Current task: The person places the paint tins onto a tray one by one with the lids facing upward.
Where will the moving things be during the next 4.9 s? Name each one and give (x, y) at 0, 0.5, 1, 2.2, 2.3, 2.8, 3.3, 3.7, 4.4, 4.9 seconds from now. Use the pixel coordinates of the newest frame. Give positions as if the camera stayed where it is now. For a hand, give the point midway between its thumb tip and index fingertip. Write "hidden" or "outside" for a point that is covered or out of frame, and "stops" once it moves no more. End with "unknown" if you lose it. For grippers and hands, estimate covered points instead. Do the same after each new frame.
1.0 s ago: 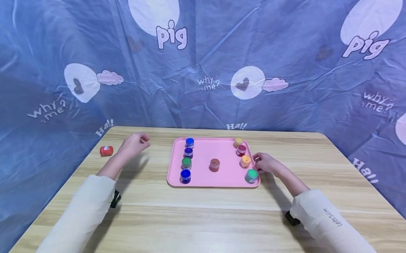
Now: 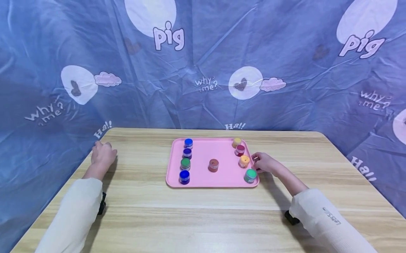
red paint tin: hidden hidden hidden (118, 150) (121, 149) (134, 144) (151, 140) (161, 141) (177, 137) (186, 135)
left hand: (112, 150) (108, 150) (112, 151) (120, 155) (123, 154) (138, 147) (155, 143) (167, 143) (183, 139) (191, 136)

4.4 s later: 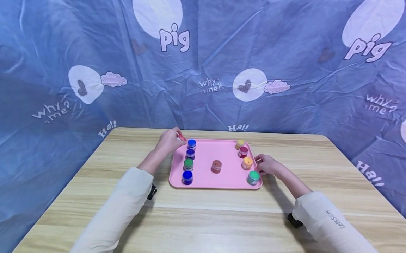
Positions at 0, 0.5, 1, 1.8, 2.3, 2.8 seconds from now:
red paint tin: (181, 138) (190, 136) (199, 136) (209, 144) (215, 149) (216, 150)
left hand: (186, 139) (195, 136) (204, 138) (212, 145) (218, 152) (220, 153)

